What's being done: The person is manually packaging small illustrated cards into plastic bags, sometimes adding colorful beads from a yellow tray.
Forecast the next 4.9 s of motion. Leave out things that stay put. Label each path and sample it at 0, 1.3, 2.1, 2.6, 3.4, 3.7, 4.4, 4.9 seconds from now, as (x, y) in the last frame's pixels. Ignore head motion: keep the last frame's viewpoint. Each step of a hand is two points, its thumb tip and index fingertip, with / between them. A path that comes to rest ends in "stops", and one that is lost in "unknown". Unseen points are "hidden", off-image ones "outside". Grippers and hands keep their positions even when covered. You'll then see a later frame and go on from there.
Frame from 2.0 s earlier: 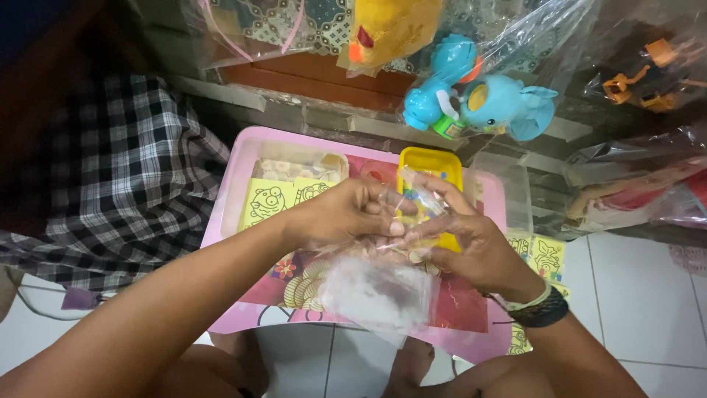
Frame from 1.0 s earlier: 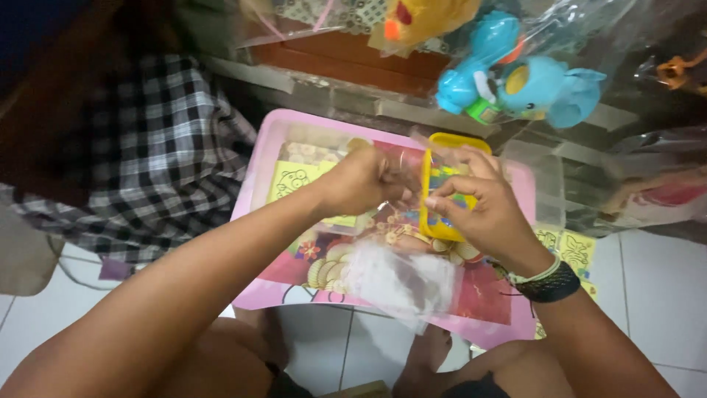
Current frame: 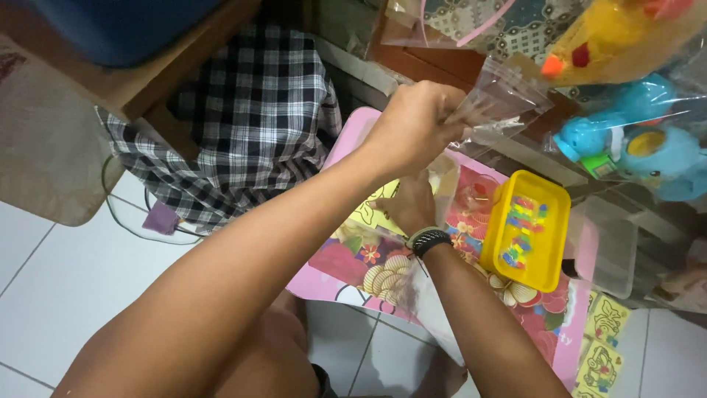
clear plastic bag: (497, 102) (506, 86) (579, 231) (573, 239) (570, 230) (539, 242) (528, 210) (498, 196)
yellow card with fish drawing: (373, 208) (449, 229) outside (706, 232) (620, 251) (573, 265) (530, 215) (512, 204)
left hand: (461, 136)/(468, 129) (470, 124)/(475, 115) (550, 237)/(555, 234) (549, 246)/(567, 239) (556, 234)/(550, 232) (554, 241)/(558, 233) (488, 223)/(487, 209) (470, 213)/(474, 198)
right hand: (376, 207)/(397, 173) (478, 215)/(490, 226) outside (668, 237)/(679, 213) (616, 243)/(621, 230) (577, 245)/(572, 243) (583, 232)/(576, 228) (522, 251)/(508, 241)

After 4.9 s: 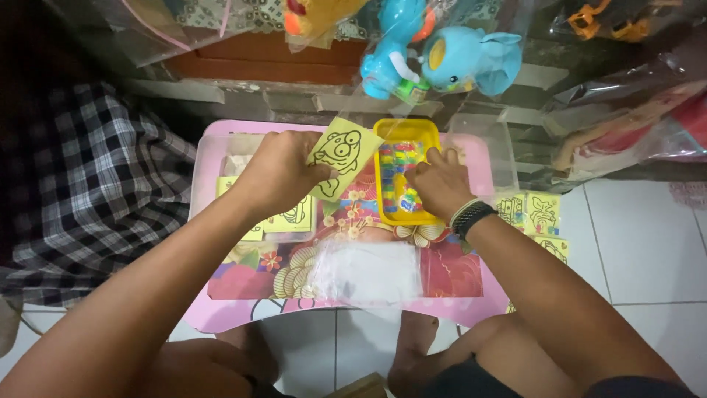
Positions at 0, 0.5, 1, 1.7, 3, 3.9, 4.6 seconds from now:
clear plastic bag: (347, 150) (344, 147) (351, 148) (361, 156) (326, 92) (315, 96) (320, 101)
yellow card with fish drawing: (341, 157) (338, 152) (343, 153) (352, 162) (319, 112) (311, 111) (315, 116)
strip of colorful beads: hidden (410, 192) (420, 186) (419, 126) (309, 111) (303, 109) (307, 116)
left hand: (325, 178)/(328, 161) (323, 171)/(322, 158) (328, 173)/(327, 156) (329, 180)/(339, 155) (314, 139)/(309, 117) (304, 136)/(304, 112) (307, 141)/(309, 117)
right hand: (426, 186)/(413, 182) (419, 173)/(418, 176) (427, 183)/(425, 181) (434, 125)/(434, 115) (371, 159)/(359, 154) (380, 143)/(376, 146) (366, 151)/(372, 154)

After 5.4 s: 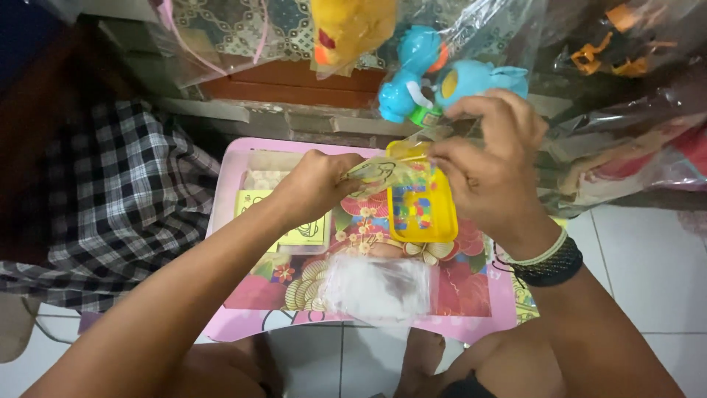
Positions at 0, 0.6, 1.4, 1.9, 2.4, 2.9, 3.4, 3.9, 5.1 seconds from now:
clear plastic bag: (387, 171) (392, 179) (392, 180) (397, 180) (403, 178) (395, 174) (389, 172) (385, 181) (404, 179)
yellow card with fish drawing: (379, 175) (385, 183) (390, 187) (396, 188) (400, 187) (394, 181) (388, 178) (385, 179) (404, 177)
strip of colorful beads: (357, 164) (379, 181) (383, 213) (389, 213) (390, 214) (385, 208) (381, 199) (375, 198) (403, 210)
left hand: (352, 188)/(359, 174) (372, 206)/(380, 190) (387, 162)/(391, 170) (381, 142)/(379, 183) (390, 172)/(398, 130) (385, 161)/(396, 137) (383, 165)/(393, 139) (374, 166)/(378, 155) (369, 160)/(371, 151)
right hand: (434, 162)/(435, 158) (445, 147)/(446, 115) (430, 148)/(418, 160) (430, 146)/(420, 160) (436, 142)/(421, 148) (428, 162)/(435, 134) (423, 165)/(423, 146) (423, 174)/(422, 158) (437, 164)/(436, 161)

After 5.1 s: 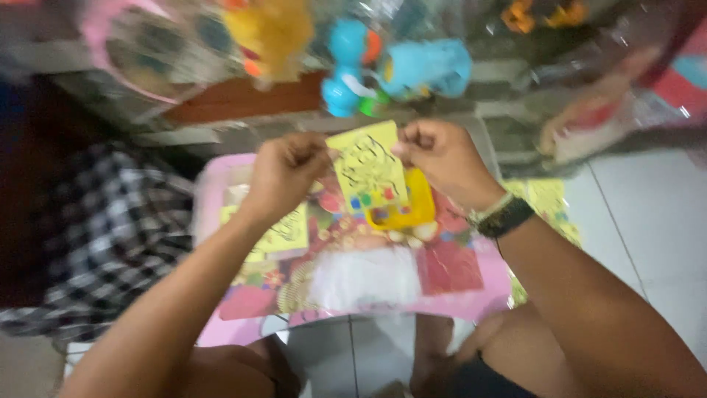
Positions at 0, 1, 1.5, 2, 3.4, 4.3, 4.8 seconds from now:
clear plastic bag: (369, 169) (574, 276) (559, 284) (561, 283) hidden hidden hidden
yellow card with fish drawing: (369, 167) (574, 276) (560, 283) (561, 281) hidden hidden hidden
strip of colorful beads: (372, 199) (576, 295) (562, 303) (563, 301) hidden hidden hidden
clear plastic bag: hidden hidden hidden hidden (358, 259) (352, 252) (348, 226)
right hand: (397, 147)/(396, 145) (598, 275)/(598, 275) (582, 282)/(579, 282) (585, 277)/(590, 276) (361, 260)/(362, 242) (366, 235)/(353, 236) (360, 213)/(359, 206)

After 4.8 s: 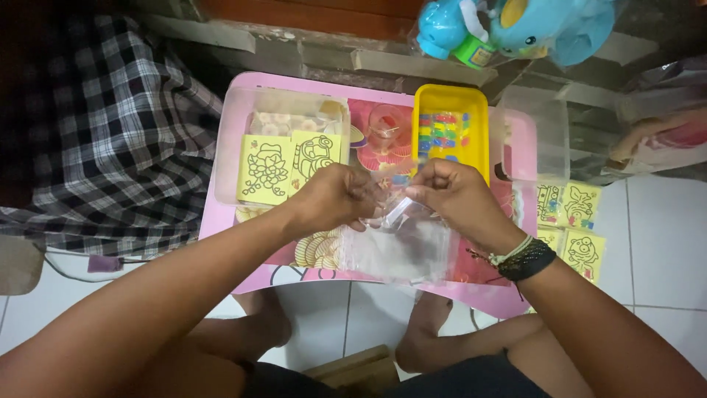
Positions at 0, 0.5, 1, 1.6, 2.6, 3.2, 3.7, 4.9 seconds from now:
clear plastic bag: (393, 205) (399, 199) (400, 202) (398, 168) (395, 176) (406, 160) (309, 47) (367, 104)
yellow card with flower drawing: (264, 169) (264, 169) (264, 169) (264, 169) (264, 169) (264, 169) (264, 169) (532, 92)
left hand: (377, 212)/(380, 202) (361, 237)/(370, 231) (366, 233)/(353, 250) (417, 182)/(421, 172) (396, 185)/(391, 182) (390, 180)/(404, 176) (290, 94)/(289, 75) (364, 146)/(367, 141)
right hand: (411, 192)/(411, 184) (431, 180)/(423, 173) (429, 179)/(422, 179) (421, 156)/(418, 154) (416, 190)/(418, 158) (419, 166)/(418, 166) (313, 174)/(327, 149) (591, 115)/(617, 113)

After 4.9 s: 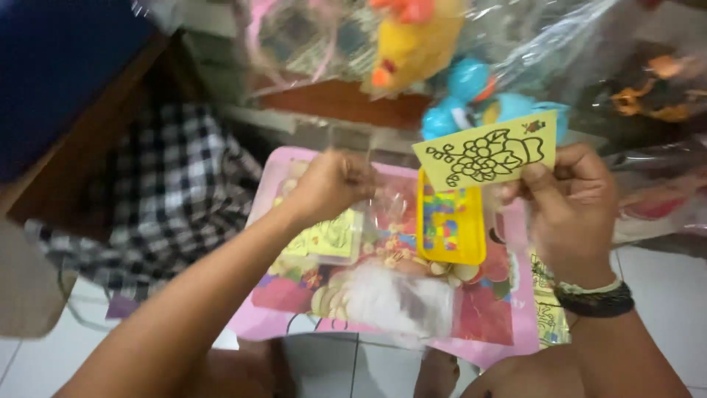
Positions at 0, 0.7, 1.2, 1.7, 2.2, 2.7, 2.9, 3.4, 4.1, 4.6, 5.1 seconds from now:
clear plastic bag: (376, 166) (447, 217) (449, 188) (407, 194) (401, 195) (399, 193) (396, 192) (393, 192) (392, 190) (391, 184) (409, 188)
yellow card with flower drawing: (486, 151) (504, 165) (452, 187) (402, 200) (393, 200) (387, 197) (385, 196) (381, 196) (380, 195) (382, 191) (406, 195)
left hand: (372, 196)/(375, 192) (429, 216)/(439, 207) (427, 209)/(427, 200) (403, 200)/(405, 193) (395, 205)/(393, 195) (389, 199)/(393, 188) (385, 199)/(389, 188) (383, 199)/(388, 186) (379, 196)/(385, 187) (381, 194)/(382, 185) (406, 192)/(406, 188)
right hand: (532, 172)/(547, 171) (533, 168)/(539, 164) (488, 186)/(490, 177) (469, 184)/(472, 169) (451, 202)/(478, 178) (462, 188)/(472, 172) (454, 203)/(460, 179) (448, 207)/(461, 192) (451, 208)/(463, 196) (476, 201)/(481, 194) (486, 206)/(487, 190)

